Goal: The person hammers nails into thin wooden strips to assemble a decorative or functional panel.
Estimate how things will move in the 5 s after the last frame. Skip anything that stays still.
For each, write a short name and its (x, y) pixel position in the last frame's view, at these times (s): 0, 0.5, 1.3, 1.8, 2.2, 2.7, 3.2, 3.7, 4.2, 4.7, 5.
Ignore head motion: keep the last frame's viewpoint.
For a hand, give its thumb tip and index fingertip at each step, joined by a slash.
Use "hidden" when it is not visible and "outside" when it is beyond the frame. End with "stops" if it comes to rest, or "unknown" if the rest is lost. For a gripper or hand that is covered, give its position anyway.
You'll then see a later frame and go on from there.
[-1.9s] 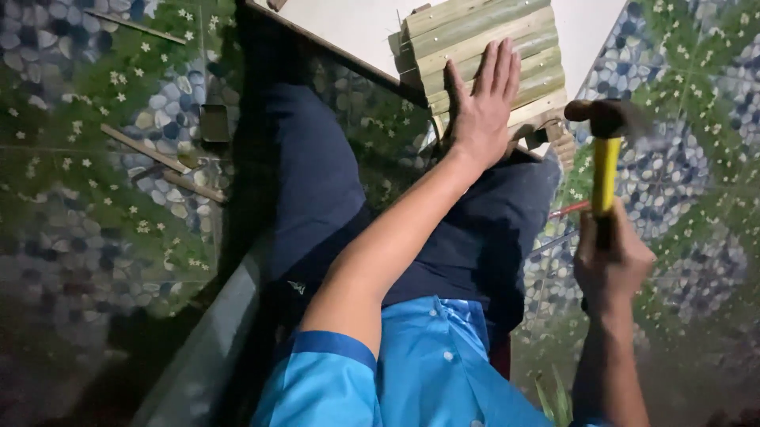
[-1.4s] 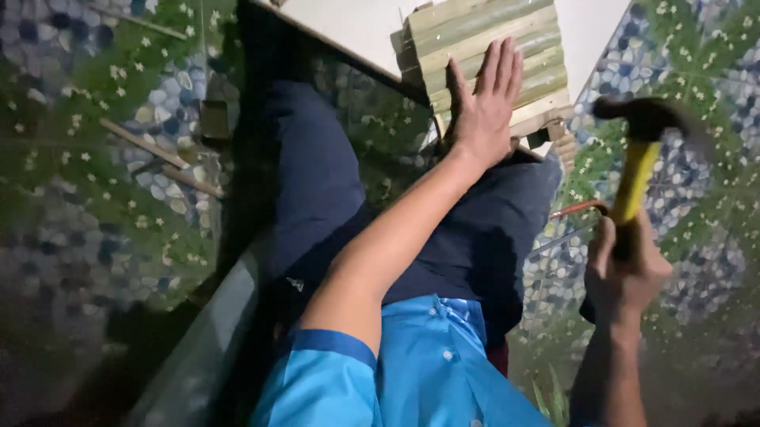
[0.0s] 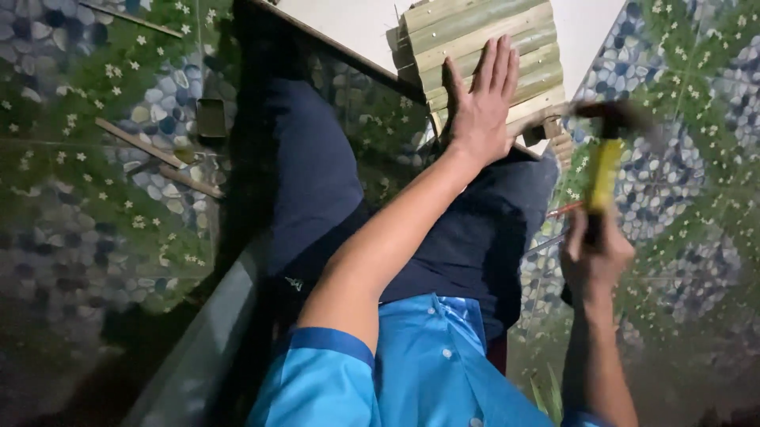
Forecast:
claw hammer with yellow and black handle: (602, 185) (596, 183) (609, 184) (626, 184) (641, 188) (611, 181) (595, 175) (645, 181) (630, 185) (594, 179) (636, 185)
right hand: (592, 207)/(601, 192) (579, 206)/(593, 183) (589, 207)/(608, 184) (599, 212)/(610, 192) (604, 212)/(619, 191) (589, 203)/(596, 190) (576, 205)/(590, 181) (609, 206)/(621, 191) (596, 205)/(610, 186) (578, 205)/(585, 190) (601, 207)/(615, 190)

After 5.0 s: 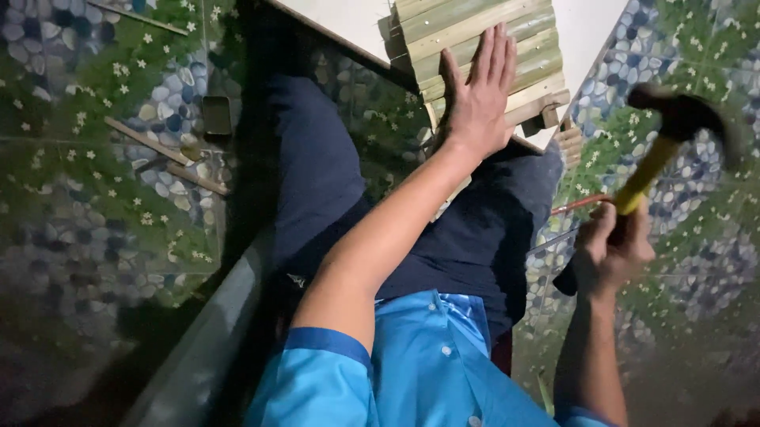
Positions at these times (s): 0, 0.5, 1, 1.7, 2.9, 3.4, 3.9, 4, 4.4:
claw hammer with yellow and black handle: (641, 180) (595, 175) (603, 171) (633, 154) (647, 158) (612, 160) (614, 157) (623, 154) (627, 154)
left hand: (512, 116)/(510, 37) (510, 99)/(506, 36) (508, 112)/(510, 38) (507, 101)/(508, 36) (507, 103)/(516, 28) (514, 96)/(519, 27) (517, 96)/(523, 26) stops
right hand: (605, 203)/(620, 185) (587, 200)/(595, 184) (583, 200)/(597, 176) (617, 188)/(616, 173) (620, 196)/(626, 173) (606, 190)/(609, 179) (602, 190)/(608, 166) (611, 190)/(618, 164) (614, 189)/(619, 167)

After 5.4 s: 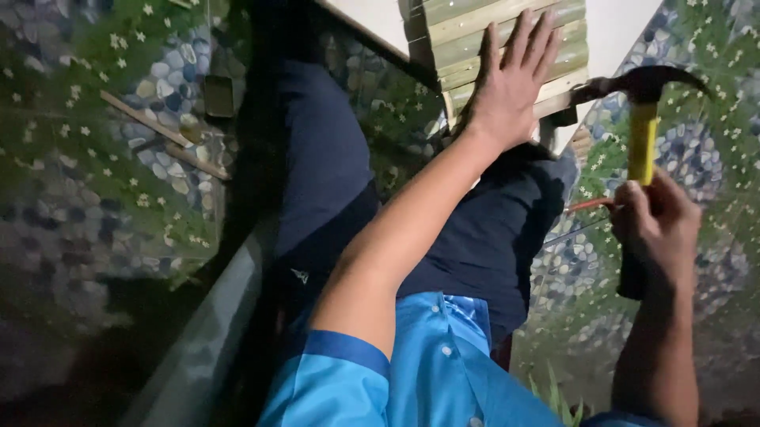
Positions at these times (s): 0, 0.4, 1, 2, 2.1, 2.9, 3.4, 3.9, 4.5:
claw hammer with yellow and black handle: (641, 158) (642, 165) (670, 158) (633, 166) (658, 161) (652, 163) (709, 164) (654, 165) (630, 153)
bamboo slat panel: (506, 38) (503, 46) (500, 43) (493, 45) (497, 44) (493, 48) (498, 46) (491, 47) (495, 40)
left hand: (531, 91)/(558, 28) (536, 113)/(553, 35) (527, 99)/(551, 34) (528, 103)/(546, 35) (525, 100)/(546, 34) (519, 94)/(547, 34) (524, 89)/(552, 31) (521, 101)/(546, 34) (522, 92)/(550, 33)
right hand: (641, 186)/(638, 176) (641, 196)/(640, 177) (649, 195)/(655, 168) (620, 200)/(631, 171) (640, 200)/(653, 173) (636, 200)/(652, 173) (666, 196)/(680, 175) (633, 192)/(640, 179) (619, 184)/(620, 161)

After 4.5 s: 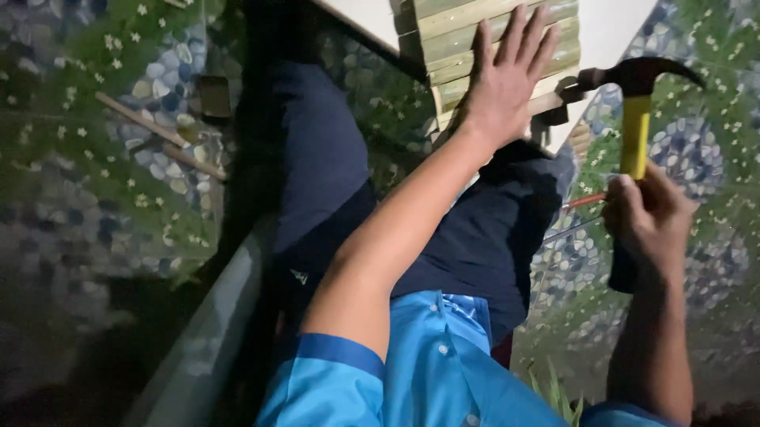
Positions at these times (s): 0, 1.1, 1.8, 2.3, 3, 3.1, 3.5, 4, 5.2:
claw hammer with yellow and black handle: (634, 152) (617, 164) (613, 162) (628, 154) (611, 182) (618, 188) (635, 209) (617, 187) (711, 224)
thin wooden strip: (536, 104) (536, 104) (536, 104) (536, 104) (512, 105) (509, 108) (541, 135) (550, 211) (607, 252)
bamboo slat panel: (498, 33) (492, 38) (496, 37) (491, 36) (496, 36) (496, 32) (514, 56) stops
left hand: (525, 88)/(554, 26) (519, 82)/(547, 24) (523, 80)/(552, 19) (525, 78)/(549, 21) (528, 80)/(546, 22) (525, 76)/(546, 22) (565, 118)/(553, 135) (540, 221)/(542, 203) (595, 261)/(590, 249)
right hand: (622, 183)/(623, 159) (622, 184)/(609, 166) (615, 184)/(602, 166) (619, 185)/(610, 166) (604, 206)/(598, 190) (609, 210)/(603, 195) (620, 231)/(619, 215) (585, 224)/(594, 204) (658, 270)/(678, 246)

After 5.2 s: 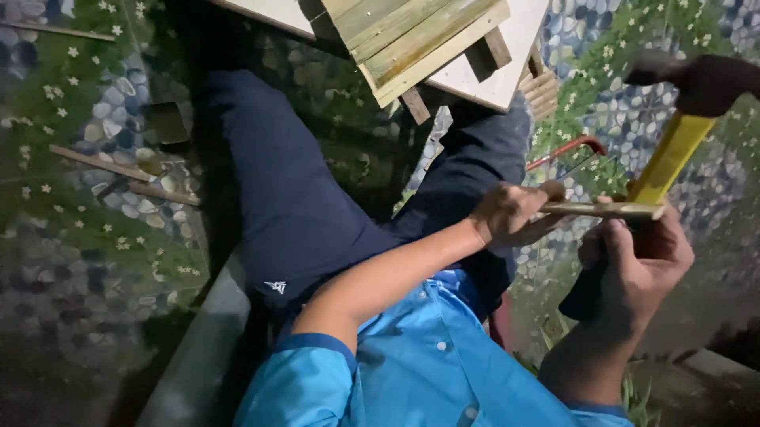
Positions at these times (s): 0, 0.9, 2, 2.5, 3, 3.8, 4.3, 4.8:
claw hammer with yellow and black handle: (663, 170) (613, 155) (538, 275) (594, 206) (584, 175) (553, 220) (580, 205) (570, 223)
thin wooden strip: (576, 209) (533, 201) (453, 209) (458, 217) stops
left hand: (559, 221)/(554, 210) (526, 218)/(528, 214) (472, 198)/(465, 222) (478, 208)/(455, 235) (477, 205)/(460, 243) (477, 202)/(466, 231) (479, 199)/(472, 235) (478, 202)/(461, 238)
right hand: (616, 224)/(633, 196) (581, 194)/(584, 168) (509, 266)/(507, 254) (565, 200)/(558, 224) (547, 179)/(544, 197) (507, 193)/(507, 219) (536, 196)/(537, 225) (533, 200)/(531, 220)

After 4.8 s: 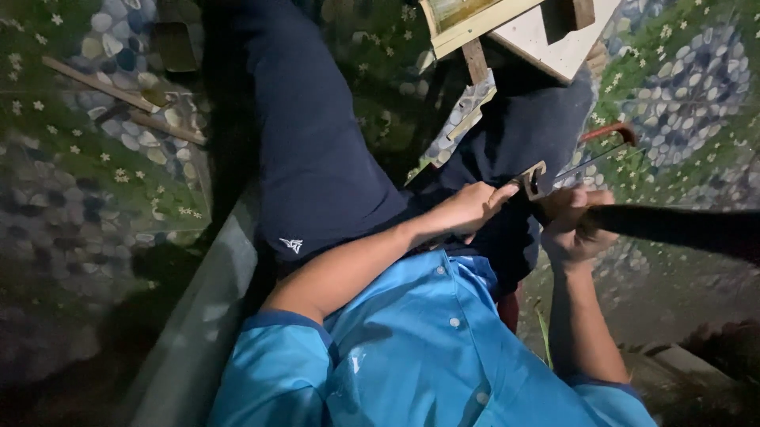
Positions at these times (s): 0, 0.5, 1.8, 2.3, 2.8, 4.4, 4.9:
claw hammer with yellow and black handle: (617, 221) (602, 233) (552, 251) (607, 157) (680, 108) outside outside
thin wooden strip: (489, 202) (489, 201) (489, 203) (502, 201) (573, 115) (548, 20) (551, 7)
bamboo slat panel: (471, 9) (471, 9) (471, 9) (471, 9) (471, 9) outside outside
left hand: (513, 187)/(487, 224) (512, 188)/(494, 219) (509, 183)/(493, 217) (530, 190)/(508, 229) (598, 106)/(530, 154) (565, 24)/outside (563, 7)/outside
right hand: (580, 192)/(573, 213) (559, 192)/(552, 209) (532, 198)/(535, 206) (576, 184)/(582, 166) (636, 90)/(628, 84) outside outside

